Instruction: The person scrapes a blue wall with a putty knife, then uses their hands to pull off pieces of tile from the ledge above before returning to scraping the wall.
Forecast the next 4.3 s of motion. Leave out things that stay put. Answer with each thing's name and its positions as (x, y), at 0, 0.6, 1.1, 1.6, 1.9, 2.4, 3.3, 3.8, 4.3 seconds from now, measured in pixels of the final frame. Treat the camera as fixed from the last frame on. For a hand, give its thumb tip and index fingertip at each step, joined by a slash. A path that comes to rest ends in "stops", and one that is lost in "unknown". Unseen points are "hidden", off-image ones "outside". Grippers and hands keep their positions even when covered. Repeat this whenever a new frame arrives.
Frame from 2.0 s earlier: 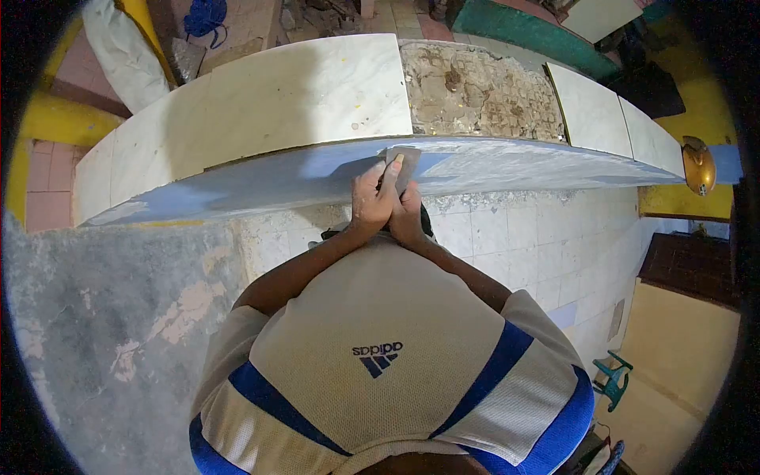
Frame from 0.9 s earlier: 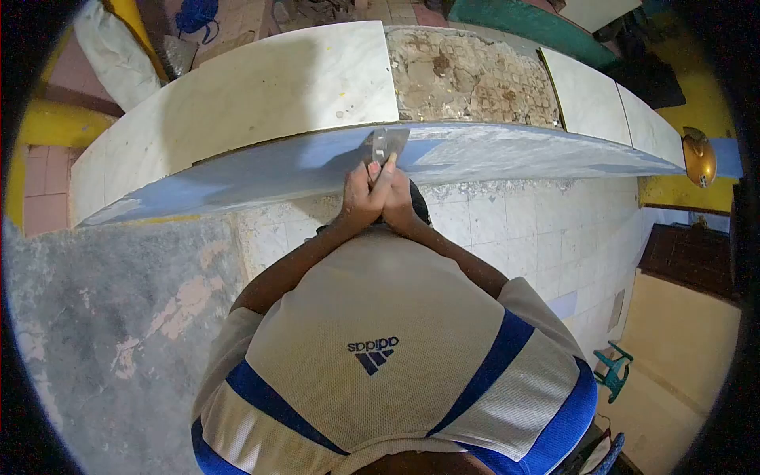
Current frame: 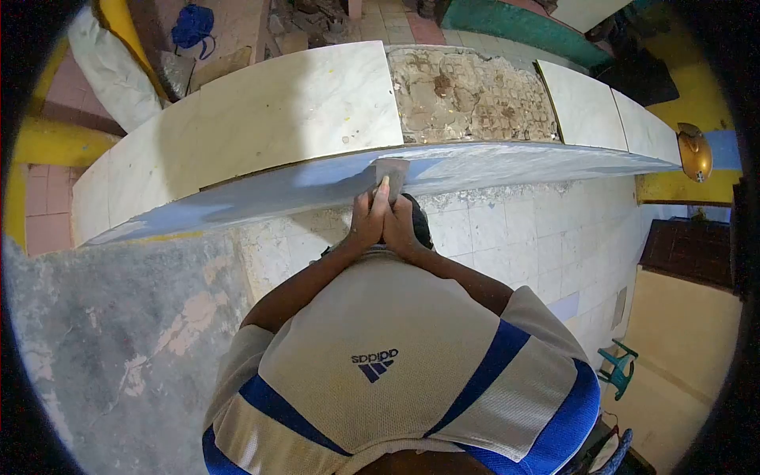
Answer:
left hand: (384, 186)/(389, 194) (383, 183)/(385, 180) (383, 190)/(385, 203) (381, 188)/(387, 190) (383, 202)/(389, 183) (382, 196)/(385, 193) (380, 186)/(386, 202) (383, 197)/(384, 197) (381, 190)/(386, 204)
right hand: (379, 198)/(375, 202) (371, 183)/(368, 187) (375, 200)/(371, 205) (374, 196)/(370, 203) (377, 198)/(372, 206) stops

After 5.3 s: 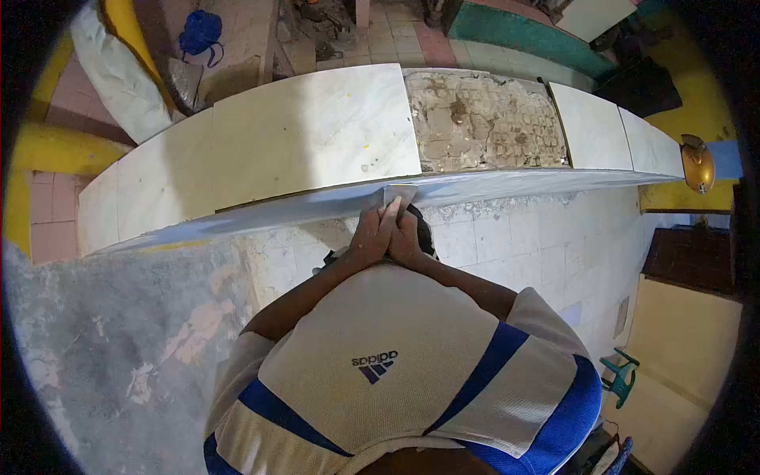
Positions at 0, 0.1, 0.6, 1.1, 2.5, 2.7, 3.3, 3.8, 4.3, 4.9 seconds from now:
left hand: (394, 208)/(393, 210) (395, 217)/(390, 209) (392, 211)/(397, 221) (386, 221)/(390, 200) (394, 226)/(406, 202) (396, 229)/(404, 204) (396, 224)/(402, 199) (391, 227)/(405, 208) (386, 227)/(395, 203) (392, 229)/(404, 205)

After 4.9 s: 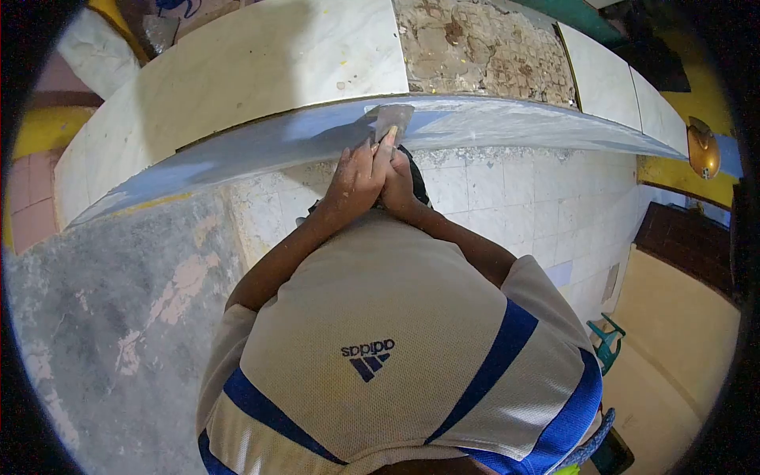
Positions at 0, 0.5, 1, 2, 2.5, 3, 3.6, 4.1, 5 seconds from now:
metal putty knife with black handle: (389, 128) (391, 130) (402, 106) (408, 129) (411, 131) (407, 127) (379, 137) (418, 131) (426, 136)
left hand: (376, 161)/(389, 134) (379, 160)/(388, 133) (382, 151)/(393, 123) (394, 152)/(409, 127) (396, 162)/(408, 135) (391, 146)/(406, 125) (380, 147)/(388, 145) (411, 134)/(426, 142) (416, 133)/(430, 143)
right hand: (373, 155)/(365, 163) (377, 154)/(370, 159) (378, 151)/(371, 148) (390, 152)/(383, 157) (392, 156)/(384, 161) (386, 144)/(379, 146) (390, 167)/(386, 151) (426, 153)/(417, 128) (426, 154)/(421, 128)

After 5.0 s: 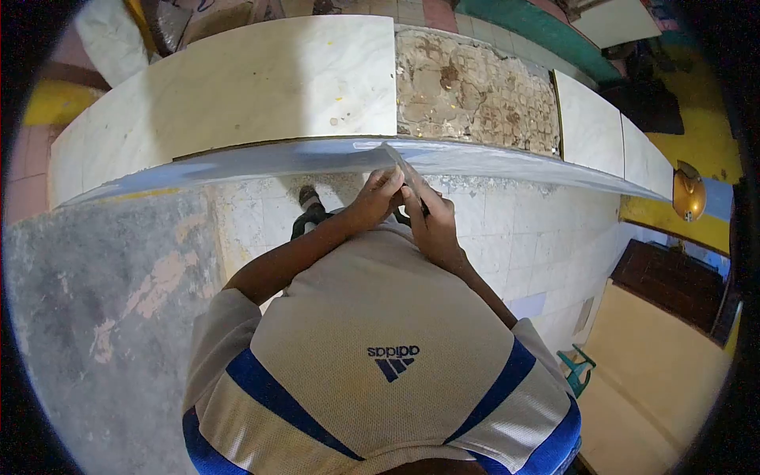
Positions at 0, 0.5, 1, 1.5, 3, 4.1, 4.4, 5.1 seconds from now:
metal putty knife with black handle: (408, 175) (406, 173) (413, 177) (394, 173) (434, 214) (428, 193) (444, 191) (426, 193)
left hand: (400, 170)/(412, 180) (394, 167)/(403, 185) (399, 165)/(412, 179) (386, 168)/(399, 182) (404, 192)/(422, 178) (385, 160)/(415, 179) (409, 163)/(440, 179) (396, 165)/(423, 179)
right hand: (406, 193)/(404, 168) (404, 193)/(401, 171) (423, 200)/(414, 167) (401, 195)/(393, 164) (459, 248)/(452, 219) (453, 220)/(446, 192) (458, 218)/(453, 197) (435, 223)/(435, 213)

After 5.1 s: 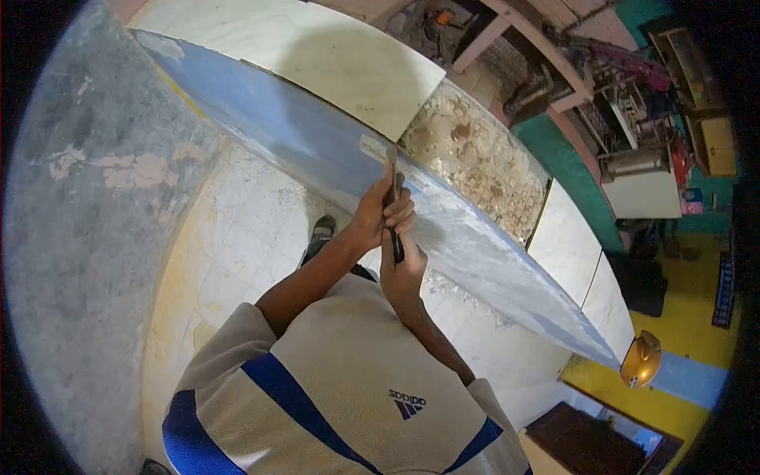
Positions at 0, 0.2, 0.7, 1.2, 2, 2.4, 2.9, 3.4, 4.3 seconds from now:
metal putty knife with black handle: (393, 203) (400, 204) (383, 191) (405, 210) (398, 197) (399, 208) (406, 210) (415, 218) (401, 204)
left hand: (384, 166)/(398, 188) (388, 167)/(401, 193) (370, 148)/(386, 172) (389, 162)/(403, 188) (385, 157)/(399, 184) (391, 165)/(403, 191) (398, 166)/(414, 190) (407, 175)/(424, 200) (389, 165)/(406, 192)
right hand: (387, 235)/(392, 227) (396, 235)/(398, 230) (386, 221)/(391, 211) (402, 238)/(405, 228) (407, 234)/(411, 217) (405, 236)/(410, 222) (405, 237)/(409, 226) (411, 244)/(416, 234) (391, 231)/(395, 226)

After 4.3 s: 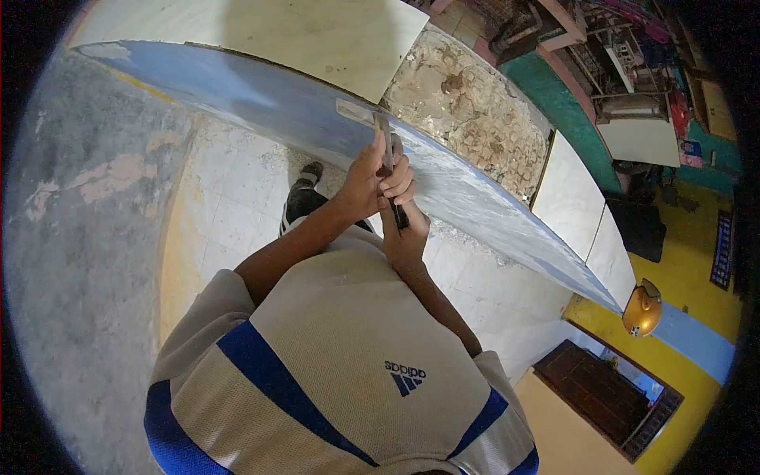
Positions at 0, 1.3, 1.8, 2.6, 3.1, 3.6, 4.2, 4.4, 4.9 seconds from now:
metal putty knife with black handle: (391, 172) (384, 169) (388, 167) (385, 166) (383, 165) (358, 146) (387, 169) (395, 174) (387, 171)
left hand: (372, 131)/(395, 160) (359, 124)/(384, 157) (368, 129)/(389, 164) (363, 126)/(384, 164) (360, 121)/(381, 158) (338, 111)/(363, 141) (366, 126)/(389, 162) stops
right hand: (383, 201)/(386, 195) (381, 197)/(387, 195) (383, 199)/(385, 196) (381, 202)/(385, 196) (378, 199)/(383, 194) (366, 188)/(371, 179) (379, 197)/(386, 190) (389, 205)/(392, 194) (385, 206)/(389, 195)

